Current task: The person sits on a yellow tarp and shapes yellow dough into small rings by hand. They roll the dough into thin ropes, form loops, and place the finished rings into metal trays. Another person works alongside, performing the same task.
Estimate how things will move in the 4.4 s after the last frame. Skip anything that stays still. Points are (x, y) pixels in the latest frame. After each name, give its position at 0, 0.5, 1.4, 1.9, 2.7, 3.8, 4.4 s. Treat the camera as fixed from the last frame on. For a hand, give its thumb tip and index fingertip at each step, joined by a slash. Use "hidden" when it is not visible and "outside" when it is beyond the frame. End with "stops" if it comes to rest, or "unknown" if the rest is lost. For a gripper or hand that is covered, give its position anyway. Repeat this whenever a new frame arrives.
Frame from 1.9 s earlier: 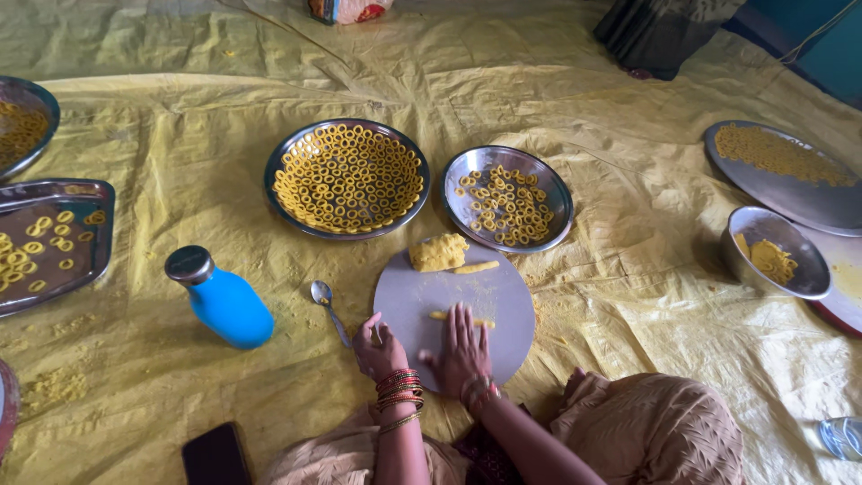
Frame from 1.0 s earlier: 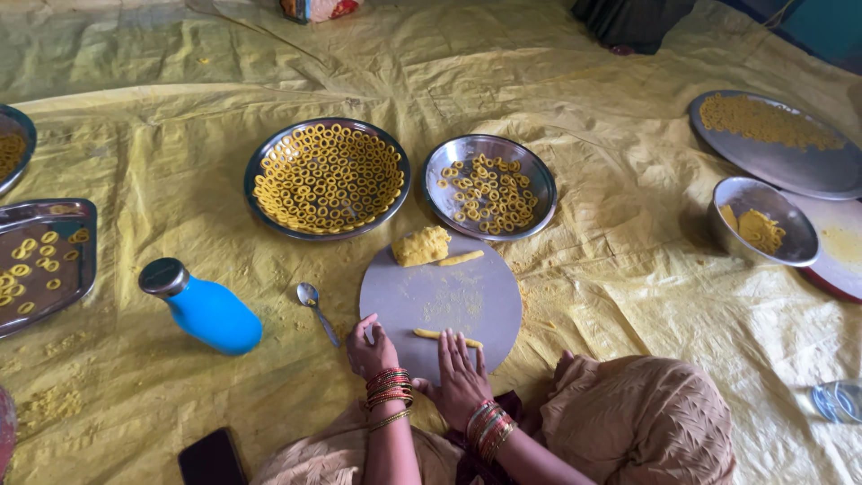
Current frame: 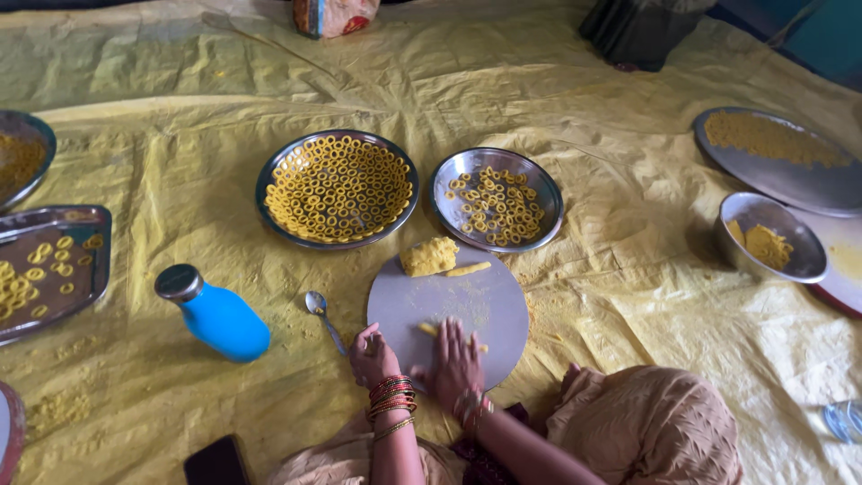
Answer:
long yellow dough rope: (451, 337) (447, 328) (432, 351) (435, 356) (453, 356) (514, 343) (516, 354)
left hand: (372, 315)/(372, 306) (357, 313)/(358, 305) (348, 318)/(347, 310) (353, 322)/(351, 314) (397, 329)/(401, 307) (521, 343)/(514, 334) (511, 360)/(511, 354)
right hand: (411, 365)/(446, 319) (407, 352)/(438, 308) (381, 375)/(392, 325) (386, 375)/(396, 324) (429, 423)/(442, 363) (515, 362)/(506, 325) (514, 355)/(509, 351)

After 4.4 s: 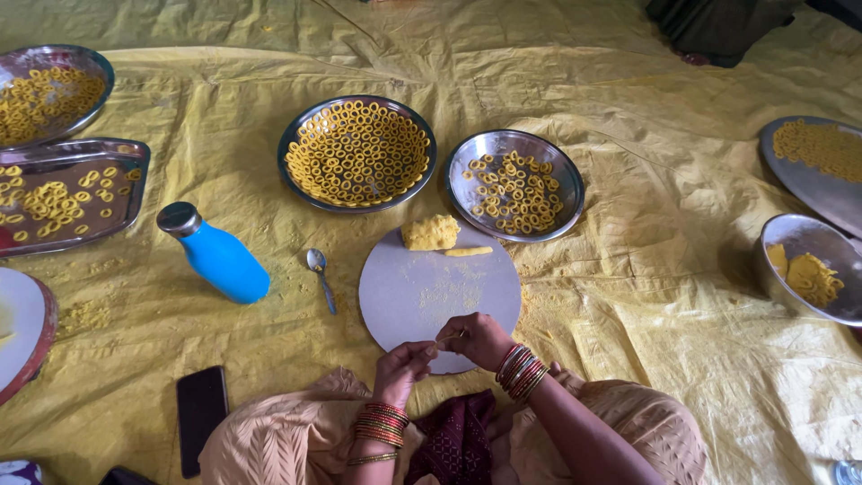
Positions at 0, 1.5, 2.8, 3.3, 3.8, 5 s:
long yellow dough rope: (443, 344) (455, 286) (462, 290) (456, 293) (458, 293) (473, 298)
short yellow dough piece: hidden (424, 269) (415, 249) (421, 248) stops
tapered yellow dough strip: (467, 252) (467, 252) (470, 253) (430, 254) (440, 254) (440, 254)
left hand: (435, 348)/(438, 343) (457, 239)/(467, 222) (493, 229)/(487, 228) (464, 234)/(454, 212) (460, 228)/(421, 194) (490, 393)/(462, 330)
right hand: (441, 344)/(438, 340) (471, 282)/(477, 278) (475, 292)/(480, 269) (476, 294)/(480, 269) (475, 292)/(481, 269) (517, 344)/(524, 317)

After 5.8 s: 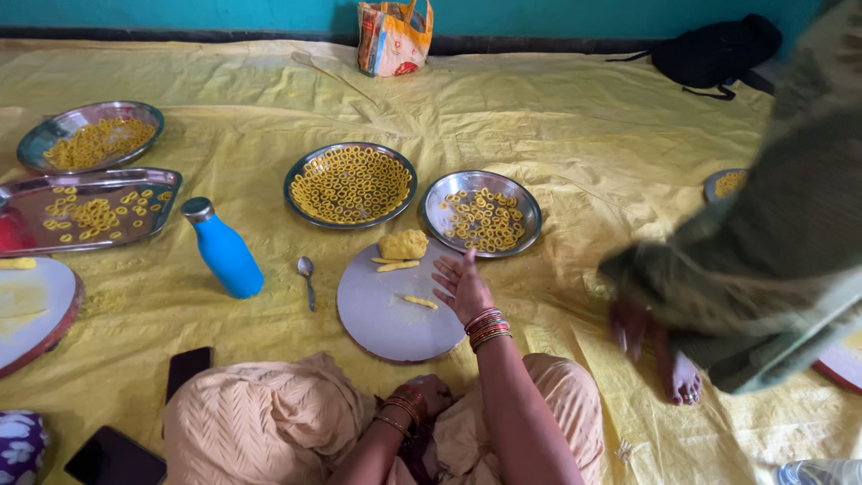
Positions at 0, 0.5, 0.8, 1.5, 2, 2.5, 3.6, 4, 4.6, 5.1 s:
left hand: (469, 393)/(459, 389) (441, 385)/(435, 371) (433, 383)/(428, 364) (407, 358)/(403, 346) (400, 374)/(393, 359) (404, 351)/(394, 335) (340, 256)/(328, 260) stops
right hand: (469, 239)/(436, 250) (485, 241)/(453, 243) (489, 240)/(463, 238) (459, 242)/(441, 246) (413, 253)/(406, 259) (373, 289)/(399, 259) (354, 269)/(379, 239) (343, 275)/(369, 247) (347, 284)/(383, 255) (347, 284)/(383, 255)

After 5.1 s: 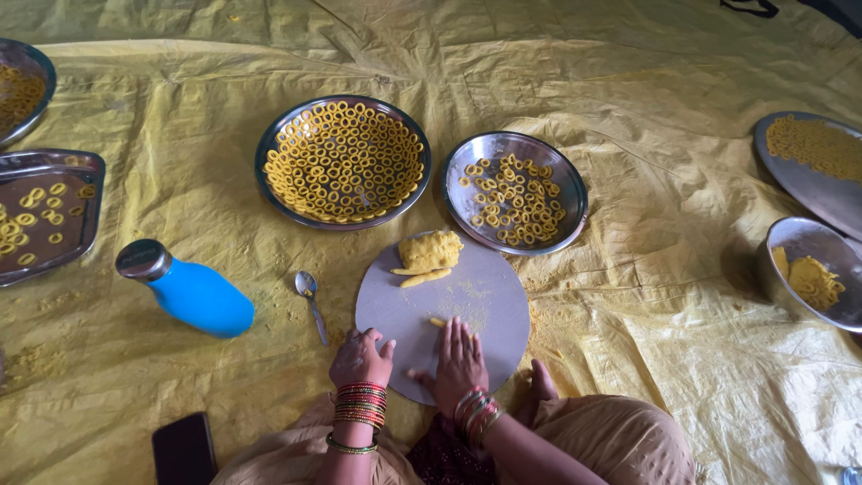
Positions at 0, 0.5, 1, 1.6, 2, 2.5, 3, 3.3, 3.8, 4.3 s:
right hand: (412, 370)/(452, 319) (403, 370)/(447, 319) (393, 385)/(428, 328) (395, 358)/(422, 306) (388, 378)/(417, 322) (396, 365)/(432, 313) (400, 365)/(435, 313) (402, 363)/(439, 310) (429, 339)/(470, 298) (433, 341)/(478, 303)

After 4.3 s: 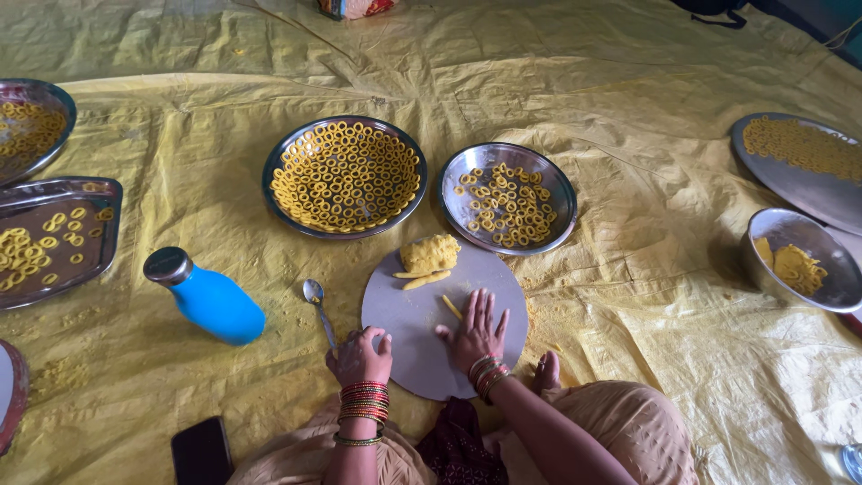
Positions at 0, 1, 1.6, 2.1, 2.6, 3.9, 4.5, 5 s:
long yellow dough rope: (458, 313) (444, 322) (442, 322) (452, 314) (444, 314) (460, 323) (465, 318) (469, 311)
right hand: (433, 326)/(473, 291) (418, 334)/(453, 290) (411, 347)/(442, 297) (434, 322)/(466, 283) (447, 320)/(446, 310) (407, 369)/(434, 315) (413, 360)/(446, 309) (419, 347)/(455, 301)

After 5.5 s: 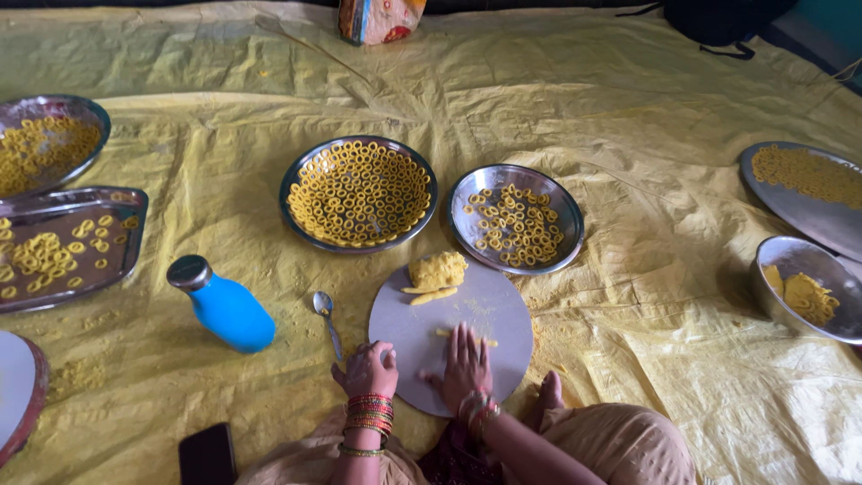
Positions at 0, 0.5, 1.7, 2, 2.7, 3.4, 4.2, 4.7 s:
long yellow dough rope: (466, 337) (465, 345) (467, 344) (469, 345) (478, 340) (481, 336) (480, 339) (454, 369)
left hand: (393, 351)/(389, 344) (397, 351)/(393, 341) (414, 360)/(389, 322) (414, 364)/(389, 324) (415, 369)/(392, 329) (417, 369)/(394, 329) (418, 371)/(395, 331) (411, 357)/(398, 327)
right hand: (418, 373)/(457, 326) (422, 377)/(460, 330) (435, 374)/(472, 333) (438, 375)/(479, 330) (445, 369)/(493, 331) (450, 366)/(499, 331) (450, 367)/(499, 331) (450, 382)/(467, 371)

